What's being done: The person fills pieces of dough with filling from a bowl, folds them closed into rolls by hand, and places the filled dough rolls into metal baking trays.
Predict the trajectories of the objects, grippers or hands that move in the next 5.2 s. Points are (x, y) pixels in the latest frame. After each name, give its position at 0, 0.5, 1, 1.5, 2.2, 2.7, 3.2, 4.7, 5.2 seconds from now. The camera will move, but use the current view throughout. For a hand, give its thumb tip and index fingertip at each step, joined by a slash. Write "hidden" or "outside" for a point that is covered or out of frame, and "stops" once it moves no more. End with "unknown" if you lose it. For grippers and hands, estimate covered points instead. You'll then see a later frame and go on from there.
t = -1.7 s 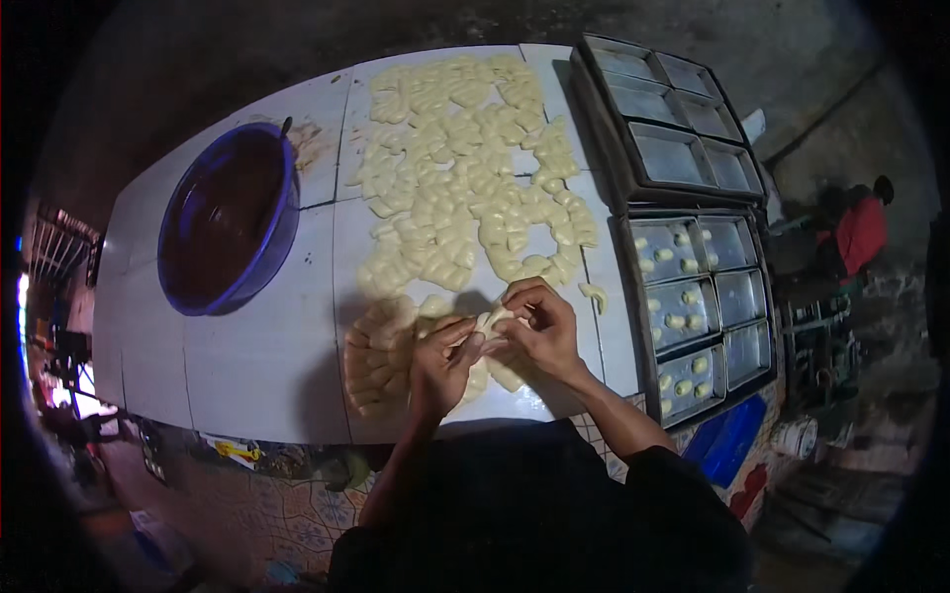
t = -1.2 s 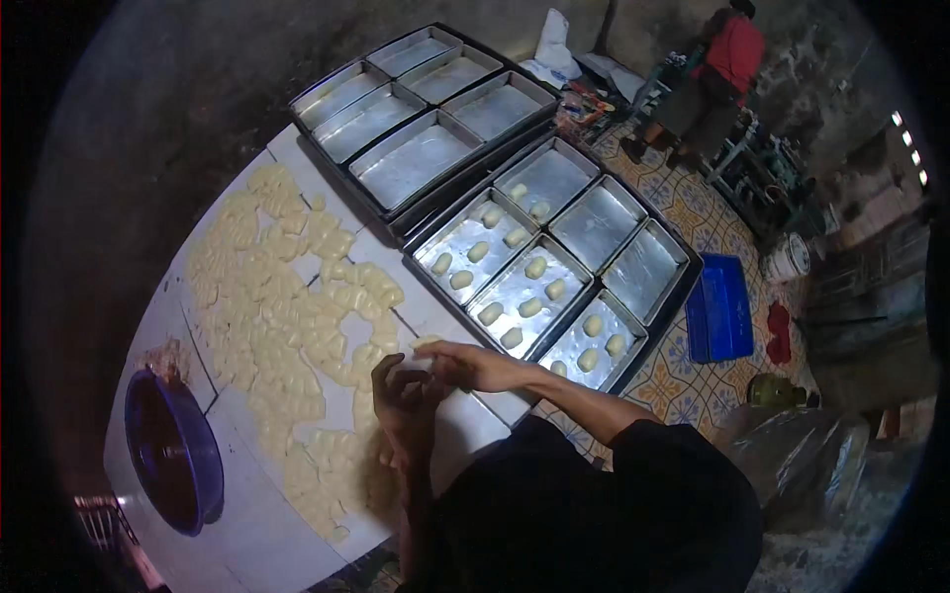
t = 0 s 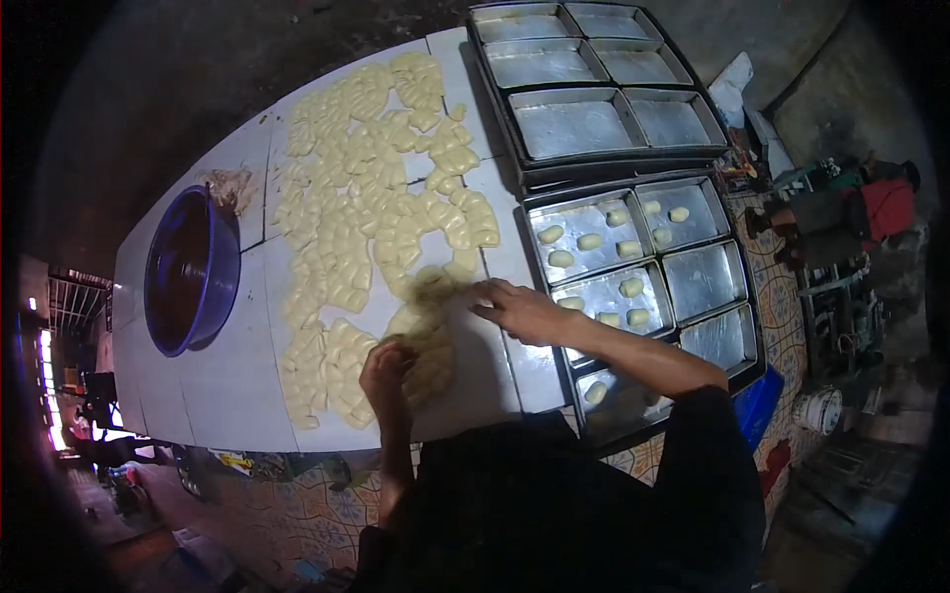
pale dough piece: hidden (382, 336) (276, 311) (213, 290) (328, 329) (460, 331) (688, 202) stops
pale dough piece: hidden hidden hidden hidden hidden hidden hidden (486, 347) (359, 341)
left hand: (392, 350)/(396, 344) (368, 350)/(361, 328) (202, 351)/(245, 302) (190, 269)/(217, 295) (311, 342)/(313, 328) (479, 340)/(471, 322) (453, 309)/(446, 289) (478, 365)/(489, 339) (359, 341)/(377, 334)
right hand: (515, 318)/(487, 303) (366, 341)/(360, 320) (273, 351)/(286, 311) (274, 330)/(288, 288) (320, 331)/(312, 318) (481, 338)/(472, 313) (693, 204)/(688, 193) (483, 363)/(479, 340) (417, 371)/(418, 335)

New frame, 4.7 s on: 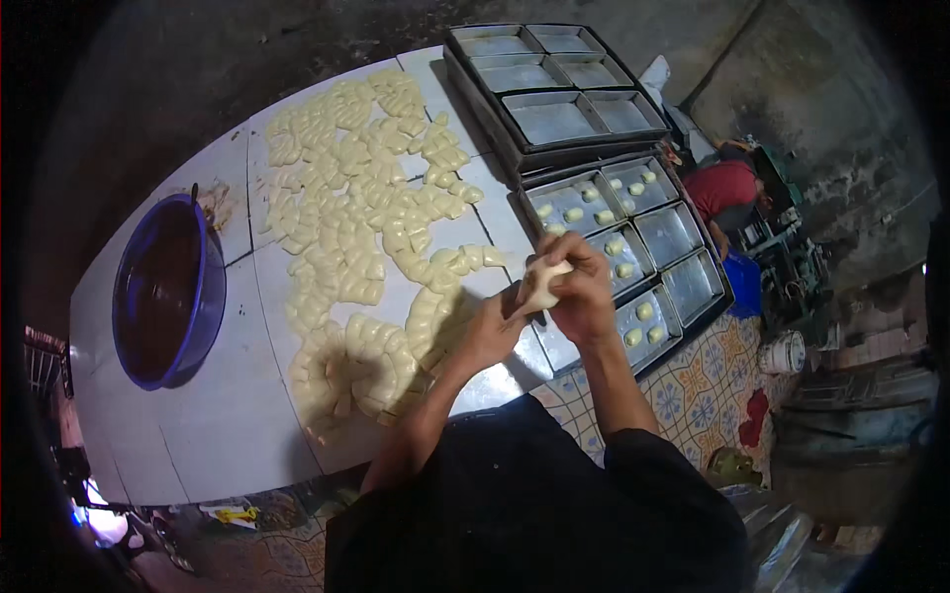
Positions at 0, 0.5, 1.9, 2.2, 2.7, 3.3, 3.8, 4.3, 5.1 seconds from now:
pale dough piece: (545, 285) (416, 304) (405, 344) (409, 326) (323, 324) (208, 291) (331, 312) (460, 313) (655, 194)
left hand: (525, 316)/(528, 294) (421, 301)/(432, 296) (333, 342)/(366, 305) (395, 344)/(357, 316) (279, 363)/(305, 326) (190, 257)/(217, 284) (318, 318)/(326, 301) (446, 307)/(443, 308) (510, 269)/(501, 255)
right hand: (567, 278)/(562, 258) (468, 334)/(461, 301) (496, 326)/(480, 304) (403, 326)/(393, 302) (312, 340)/(301, 312) (317, 308)/(318, 288) (351, 322)/(337, 303) (461, 301)/(454, 292) (657, 198)/(654, 191)

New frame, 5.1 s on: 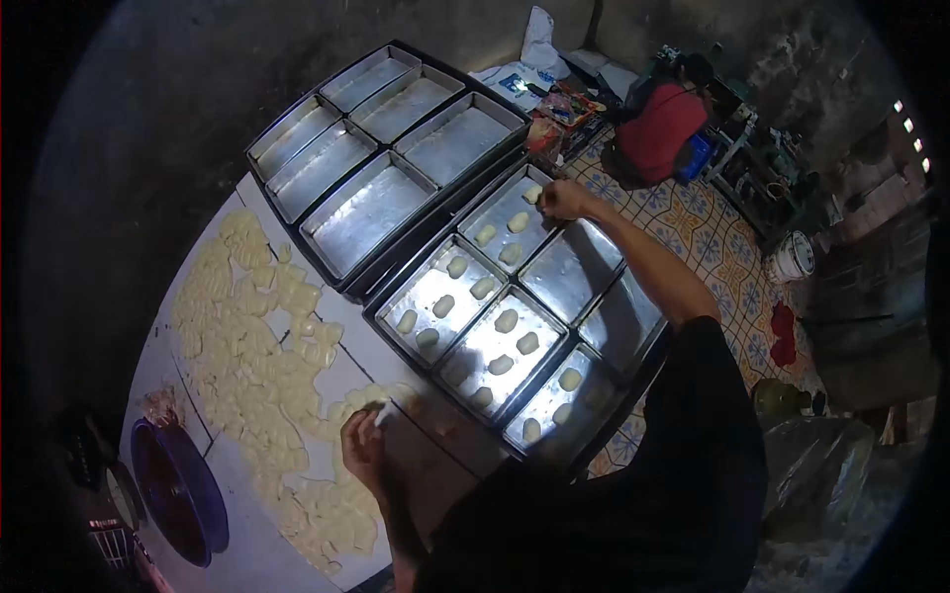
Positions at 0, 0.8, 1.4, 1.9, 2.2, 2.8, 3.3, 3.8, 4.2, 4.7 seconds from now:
pale dough piece: hidden (436, 433) (312, 514) (174, 494) (208, 492) (271, 510) (352, 484) (541, 281) stops
left hand: (374, 427)/(362, 413) (368, 477)/(368, 466) (324, 498)/(319, 489) (158, 495)/(170, 473) (183, 470)/(205, 474) (276, 512)/(276, 493) (360, 480)/(359, 476) (429, 439)/(410, 415) (402, 446)/(392, 428) (334, 488)/(310, 444)
right hand: (551, 207)/(545, 199) (457, 431)/(448, 426) (298, 484)/(285, 475) (262, 512)/(256, 456) (269, 503)/(265, 468) (290, 508)/(270, 495) (355, 488)/(340, 465) (550, 290)/(536, 278) (551, 279)/(535, 264) (376, 469)/(356, 457)

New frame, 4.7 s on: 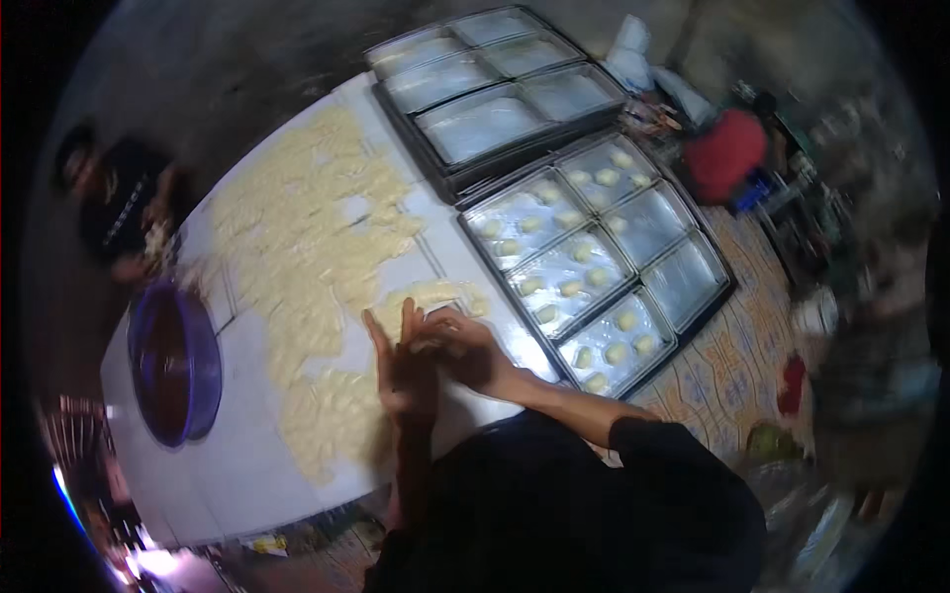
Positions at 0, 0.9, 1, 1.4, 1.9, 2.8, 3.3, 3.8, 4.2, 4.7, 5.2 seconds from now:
pale dough piece: (425, 341) (272, 412) (262, 427) (196, 337) (223, 375) (401, 366) (641, 253) (648, 260) stops
pale dough piece: hidden hidden hidden hidden hidden (483, 305) (483, 305) (483, 305) (475, 343) (312, 394) (191, 373)
left hand: (394, 352)/(373, 311) (287, 406)/(288, 399) (275, 415)/(273, 405) (173, 359)/(202, 342) (200, 367)/(229, 361) (402, 367)/(395, 367) (456, 322)/(435, 299) (438, 333)/(429, 311) (442, 327)/(431, 297) (321, 398)/(323, 386) (170, 338)/(189, 338)
right hand: (437, 350)/(425, 329) (265, 399)/(263, 390) (252, 421)/(255, 409) (253, 385)/(264, 350) (280, 379)/(279, 365) (405, 363)/(400, 346) (640, 261)/(630, 231) (563, 292)/(546, 270) (470, 347)/(468, 331) (297, 399)/(295, 381) (264, 373)/(271, 342)

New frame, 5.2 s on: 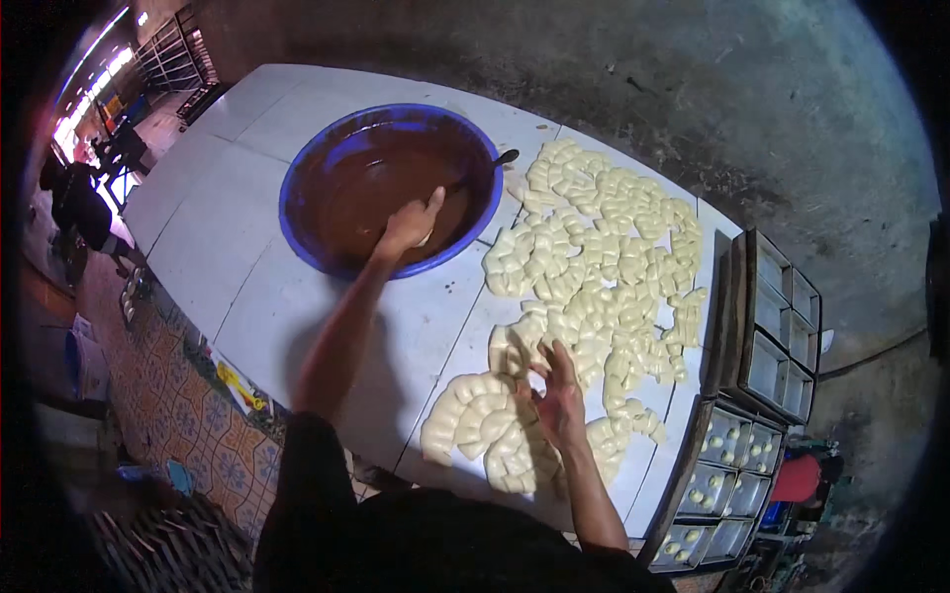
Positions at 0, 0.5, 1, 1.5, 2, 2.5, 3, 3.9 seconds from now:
pale dough piece: (423, 234) (535, 356) (615, 449) (685, 520) (733, 495) (745, 503) stops
pale dough piece: hidden hidden hidden hidden (657, 432) (657, 432) (672, 494) (459, 226)
left hand: (454, 190)/(447, 204) (504, 311)/(538, 332) (596, 446)/(591, 435) (661, 521)/(698, 504) (652, 459)/(648, 448) (621, 431)/(634, 411) (648, 438)/(665, 409) (465, 182)/(465, 209)
right hand: (574, 385)/(557, 340) (549, 368)/(539, 354) (615, 456)/(631, 437) (674, 528)/(696, 503) (726, 502)/(734, 488) (712, 483)/(715, 468) (663, 500)/(669, 479) (563, 386)/(563, 324)

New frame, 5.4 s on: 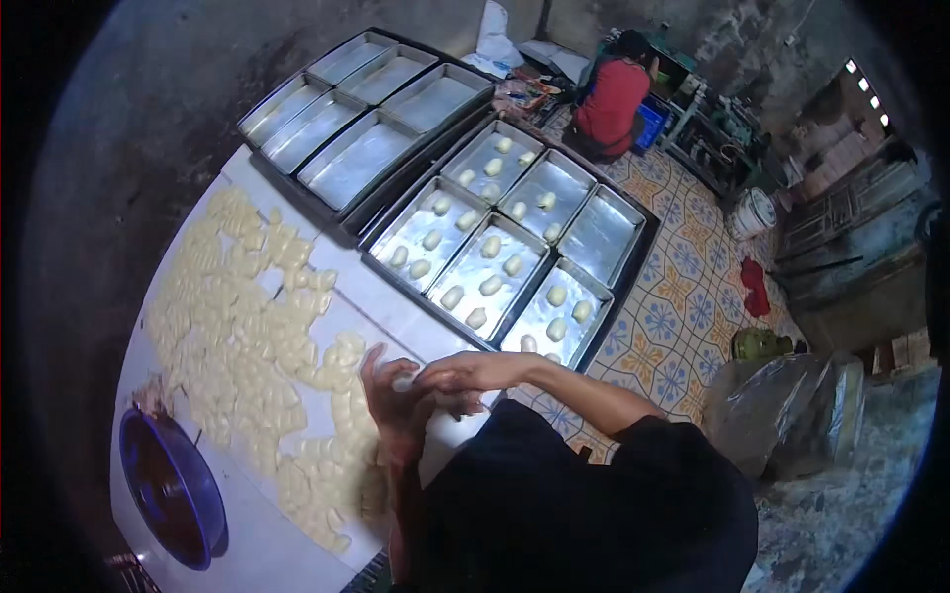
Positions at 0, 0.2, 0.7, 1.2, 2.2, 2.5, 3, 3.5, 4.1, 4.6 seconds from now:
pale dough piece: (423, 385) (527, 255) (559, 183) stops
pale dough piece: hidden hidden hidden (359, 352) (193, 469) (191, 461) (206, 512) (288, 477) (444, 357) (570, 190)
left hand: (428, 385)/(395, 349) (429, 352)/(391, 324) (345, 408)/(330, 403) (366, 364)/(331, 342) (194, 501)/(200, 467) (154, 444)/(176, 442) (178, 504)/(206, 494) (302, 481)/(278, 462) (438, 384)/(382, 357) (421, 341)/(382, 321)
right hand: (438, 388)/(419, 385) (533, 260)/(518, 239) (549, 186)/(541, 167) (371, 346)/(343, 339) (266, 487)/(255, 449) (259, 486)/(249, 446) (260, 482)/(253, 453) (306, 472)/(283, 465) (442, 375)/(420, 342) (573, 196)/(564, 186)

